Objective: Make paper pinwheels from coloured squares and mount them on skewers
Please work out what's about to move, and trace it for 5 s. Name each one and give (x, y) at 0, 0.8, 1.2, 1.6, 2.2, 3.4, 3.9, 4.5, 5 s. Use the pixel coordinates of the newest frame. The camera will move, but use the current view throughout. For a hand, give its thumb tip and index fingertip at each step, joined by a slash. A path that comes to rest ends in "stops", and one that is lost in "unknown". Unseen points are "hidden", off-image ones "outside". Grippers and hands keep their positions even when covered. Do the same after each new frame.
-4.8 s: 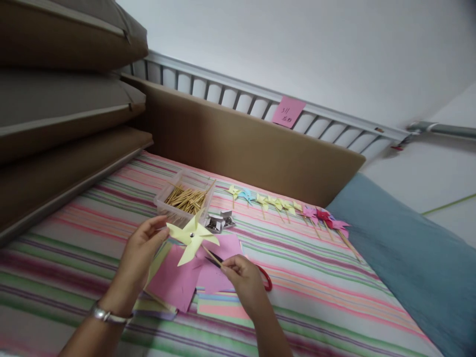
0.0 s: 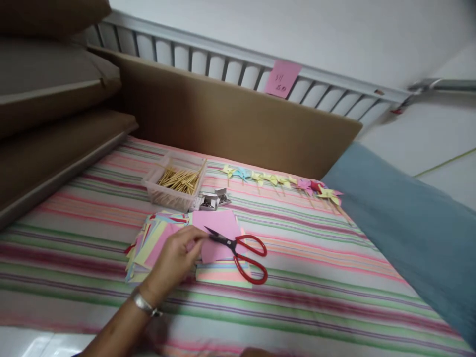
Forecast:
pink paper square with diagonal slits: (162, 247) (197, 244) (190, 246) (199, 228) (170, 217) (174, 216) (146, 213) (150, 216) (147, 218)
red-handled scissors: (237, 247) (237, 247) (237, 247) (237, 247) (234, 244) (246, 263) (205, 283) (199, 280) (199, 278)

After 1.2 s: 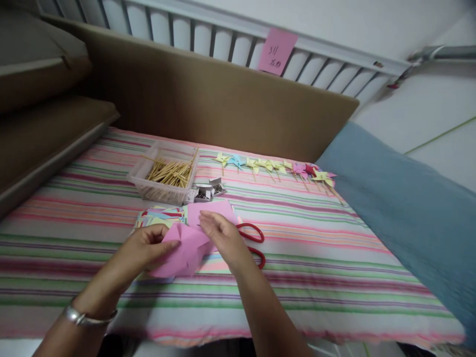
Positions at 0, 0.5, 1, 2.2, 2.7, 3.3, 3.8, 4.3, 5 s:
pink paper square with diagonal slits: (181, 250) (189, 230) (158, 217) (159, 219) (125, 217) (131, 221) (125, 224) (129, 223) (130, 223)
red-handled scissors: (247, 239) (247, 239) (231, 237) (244, 259) (202, 282) (195, 279) stops
left hand: (181, 240)/(170, 247) (187, 224)/(191, 222) (170, 216)/(164, 210) (180, 210)/(181, 202) (157, 212)/(161, 207) (161, 215)/(166, 212) stops
right hand: (199, 226)/(199, 215) (206, 219)/(207, 224) (235, 237)/(229, 222) (239, 270)/(232, 252) (199, 296)/(195, 282) (185, 286)/(188, 275) (185, 283)/(188, 272) (188, 286)/(190, 274) (190, 285)/(191, 279)

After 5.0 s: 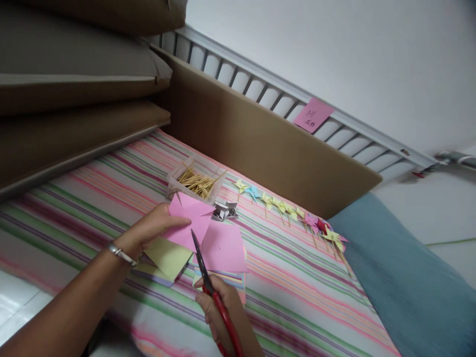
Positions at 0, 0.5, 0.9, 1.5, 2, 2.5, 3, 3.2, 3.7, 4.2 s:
pink paper square with diagonal slits: (191, 219) (191, 220) (188, 205) (221, 240) (190, 207) (192, 206) (197, 210) (197, 210) (197, 210) (188, 202)
red-handled scissors: (210, 289) (210, 288) (233, 271) (251, 256) (216, 269) (210, 278) (212, 274) (212, 274) (211, 274) (228, 265)
left hand: (193, 222)/(196, 218) (194, 221)/(195, 217) (193, 206)/(194, 199) (224, 240)/(226, 237) (193, 207)/(191, 202) (194, 208)/(193, 201) (201, 212)/(199, 207) (200, 212)/(198, 207) (200, 211)/(197, 205) (195, 205)/(191, 200)
right hand: (197, 293)/(195, 288) (198, 294)/(195, 290) (222, 272)/(220, 261) (235, 251)/(245, 239) (214, 265)/(204, 261) (203, 274)/(194, 279) (204, 267)/(197, 276) (201, 271)/(195, 274) (198, 272)/(196, 278) (211, 268)/(216, 251)

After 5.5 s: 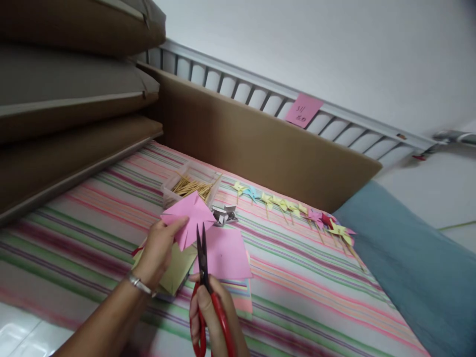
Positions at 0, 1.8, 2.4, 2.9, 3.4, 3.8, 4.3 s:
pink paper square with diagonal slits: (190, 218) (189, 216) (214, 239) (221, 257) (191, 224) (185, 217) (187, 218)
red-handled scissors: (205, 283) (200, 289) (242, 265) (246, 264) (234, 268) (201, 285) (203, 287)
left hand: (191, 217)/(188, 215) (191, 215)/(188, 215) (215, 238)/(216, 234) (222, 255)/(221, 254) (195, 221)/(194, 214) (189, 216)/(185, 211) (190, 217)/(189, 213)
right hand: (200, 282)/(190, 276) (183, 286)/(183, 288) (227, 262)/(239, 245) (233, 268)/(236, 245) (224, 260)/(226, 248) (199, 284)/(186, 285) (199, 283)/(188, 286)

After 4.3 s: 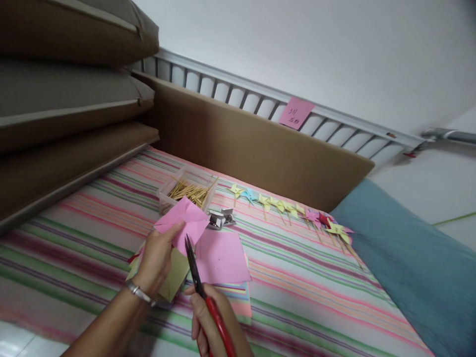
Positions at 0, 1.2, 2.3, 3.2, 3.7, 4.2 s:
red-handled scissors: (202, 293) (200, 289) (260, 281) (260, 286) stops
right hand: (196, 288)/(185, 292) (186, 287)/(184, 293) (272, 300)/(256, 267) unknown

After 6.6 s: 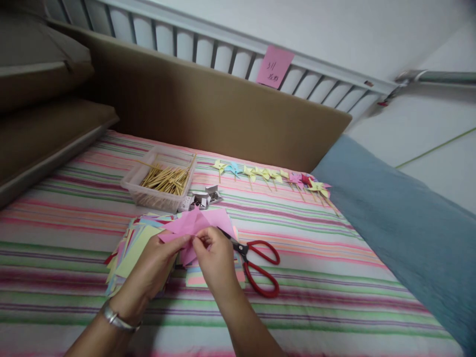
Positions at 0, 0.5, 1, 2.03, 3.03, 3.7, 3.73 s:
pink paper square with diagonal slits: (188, 232) (189, 236) (196, 247) (172, 231) (188, 236) stops
left hand: (195, 235)/(190, 241) (190, 238)/(187, 238) (199, 248)/(202, 238) unknown
right hand: (197, 237)/(195, 241) (202, 235)/(206, 220) (199, 248)/(204, 218) (191, 250)/(175, 244) (193, 246)/(190, 250) (195, 246)/(192, 249) (195, 245)/(193, 246)

